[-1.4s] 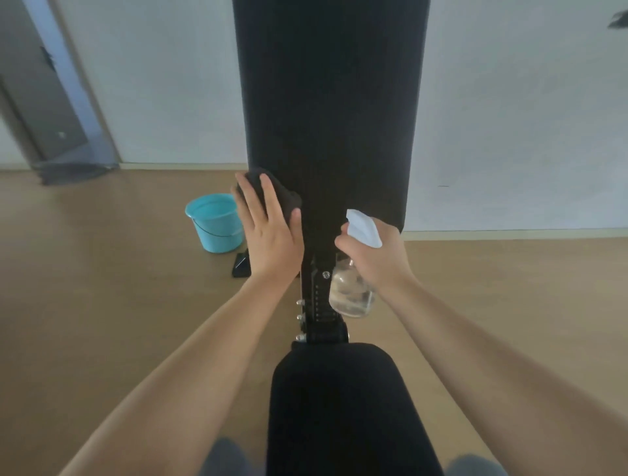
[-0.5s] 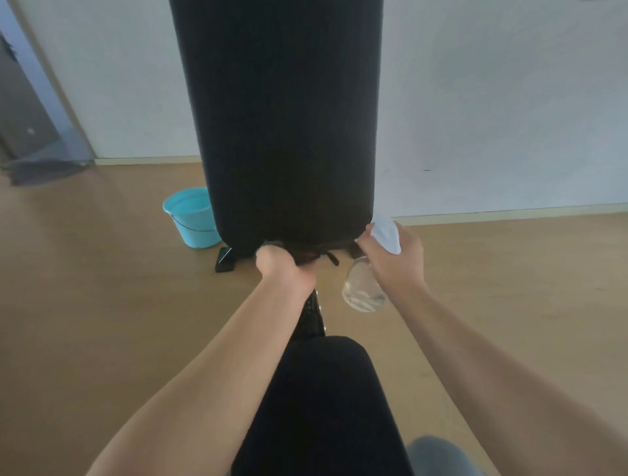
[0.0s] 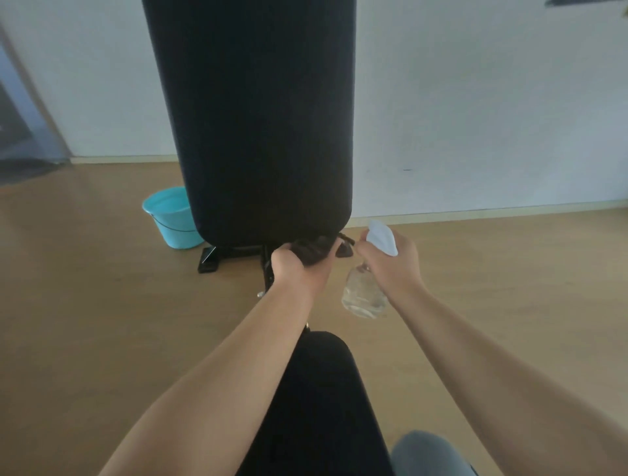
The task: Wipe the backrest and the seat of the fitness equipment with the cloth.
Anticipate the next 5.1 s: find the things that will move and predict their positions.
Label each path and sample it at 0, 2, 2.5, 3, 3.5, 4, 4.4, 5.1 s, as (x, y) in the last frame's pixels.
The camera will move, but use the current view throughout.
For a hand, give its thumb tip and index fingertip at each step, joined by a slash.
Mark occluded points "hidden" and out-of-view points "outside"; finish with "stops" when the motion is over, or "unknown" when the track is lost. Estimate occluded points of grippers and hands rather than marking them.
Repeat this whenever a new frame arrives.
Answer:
dark cleaning cloth: (312, 249) (194, 218) (144, 64) (156, 152) (181, 189) (179, 144) outside outside
clear spray bottle with white trigger head: (369, 273) (229, 230) outside (195, 47) (182, 140) (188, 131) outside outside
left hand: (301, 240)/(310, 224) (176, 198)/(187, 209) (117, 38)/(146, 60) (137, 138)/(160, 150) (172, 174)/(190, 177) (168, 130)/(185, 136) outside outside
right hand: (360, 245)/(363, 246) (198, 203)/(203, 193) outside (160, 28)/(173, 34) (159, 121)/(178, 126) (163, 114)/(184, 120) outside outside

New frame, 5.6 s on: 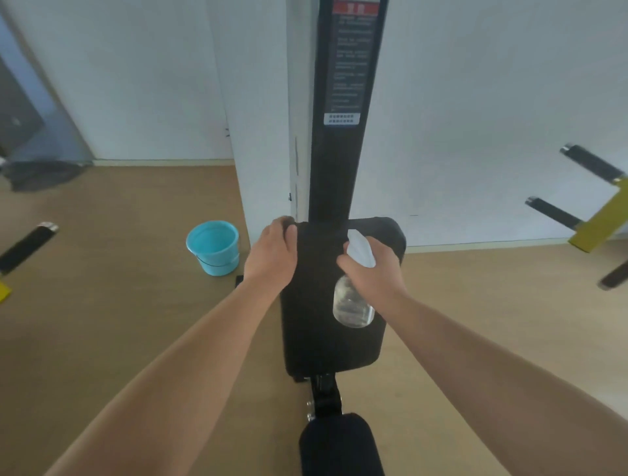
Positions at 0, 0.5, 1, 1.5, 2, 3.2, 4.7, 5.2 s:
dark cleaning cloth: (287, 223) (358, 235) (423, 246) (405, 322) (357, 471) (306, 475) outside (360, 437)
clear spray bottle with white trigger head: (355, 283) (403, 282) (454, 290) (467, 336) outside outside outside outside
left hand: (292, 225)/(288, 226) (368, 212)/(358, 216) (436, 253)/(427, 248) (387, 297)/(398, 297) (341, 455)/(345, 451) outside/(310, 473) outside (371, 442)/(368, 419)
right hand: (342, 252)/(349, 247) (396, 254)/(403, 246) (443, 269)/(444, 263) (452, 313)/(451, 307) outside/(403, 469) outside (389, 457)/(393, 459) (408, 473)/(409, 472)

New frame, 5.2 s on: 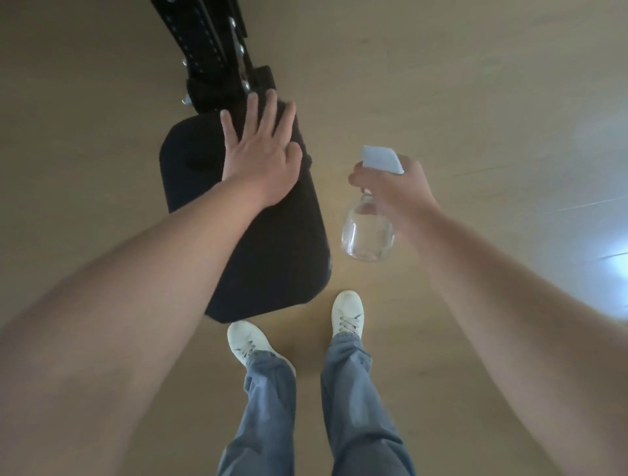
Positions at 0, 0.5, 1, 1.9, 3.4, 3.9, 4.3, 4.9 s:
dark cleaning cloth: (270, 137) (307, 239) (282, 116) (191, 197) (208, 287) (232, 267) (300, 249) (301, 264)
clear spray bottle with white trigger head: (371, 209) (373, 202) (367, 191) (276, 203) (285, 281) (311, 262) (381, 251) (385, 279)
left hand: (290, 140)/(289, 105) (324, 280)/(326, 268) (277, 96)/(272, 105) (181, 190)/(173, 205) (232, 329)/(213, 274) (273, 305)/(269, 261) (338, 286)/(341, 241) (301, 302)/(299, 243)
right hand: (353, 178)/(357, 178) (359, 169)/(362, 166) (351, 161)/(352, 163) (242, 171)/(252, 168) (264, 242)/(269, 239) (297, 224)/(299, 219) (375, 218)/(379, 216) (379, 255)/(384, 255)

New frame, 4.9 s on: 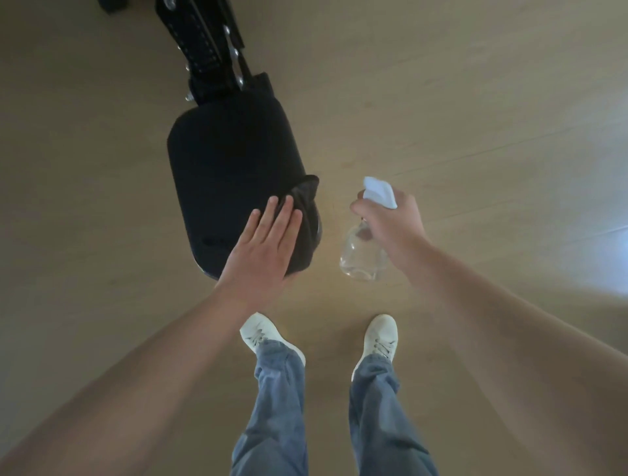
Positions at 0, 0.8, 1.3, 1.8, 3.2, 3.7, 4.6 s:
dark cleaning cloth: (292, 226) (316, 215) (296, 216) (253, 226) (227, 219) (253, 156) (267, 218)
clear spray bottle with white trigger head: (367, 233) (384, 216) (367, 216) (321, 204) (248, 177) (304, 158) (331, 214)
left hand: (296, 263)/(289, 204) (338, 234)/(313, 240) (317, 212)/(316, 172) (273, 232)/(233, 203) (262, 232)/(224, 200) (273, 152)/(244, 117) (280, 223)/(283, 179)
right hand: (360, 210)/(366, 211) (374, 191)/(377, 188) (359, 192)/(365, 193) (301, 174)/(308, 173) (225, 141)/(226, 133) (296, 126)/(296, 120) (317, 180)/(319, 175)

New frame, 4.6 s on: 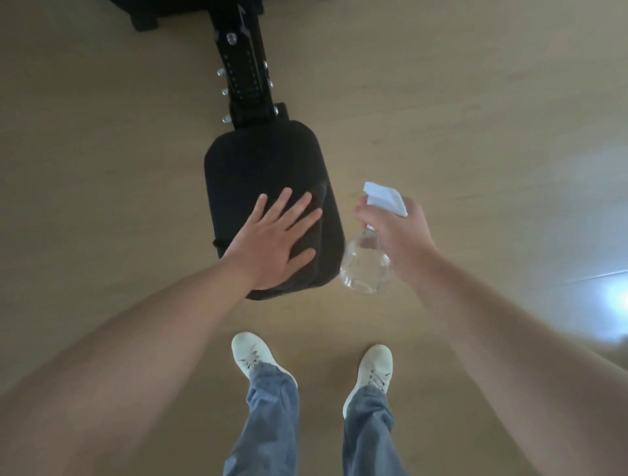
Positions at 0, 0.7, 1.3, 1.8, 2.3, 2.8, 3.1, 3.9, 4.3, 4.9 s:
dark cleaning cloth: (299, 240) (228, 207) (291, 205) (312, 170) (270, 175) (248, 232) (267, 255) (309, 250) (313, 220) (243, 198)
clear spray bottle with white trigger head: (370, 242) (323, 242) (345, 232) (353, 200) (316, 197) (305, 200) (308, 203) (369, 223) (363, 207) (323, 210)
left hand: (313, 246)/(317, 205) (233, 203)/(212, 180) (316, 222)/(303, 172) (332, 195)/(336, 158) (291, 188)/(283, 145) (277, 250)/(256, 206) (298, 262)/(280, 220) (323, 292)/(322, 232) (349, 239)/(331, 183) (276, 205)/(240, 170)
right hand: (359, 210)/(362, 206) (301, 215)/(307, 220) (329, 206)/(335, 211) (337, 175)/(340, 172) (295, 172)/(297, 167) (281, 173)/(288, 173) (284, 176)/(289, 175) (350, 192)/(353, 192) (343, 176)/(347, 175) (302, 180)/(307, 184)

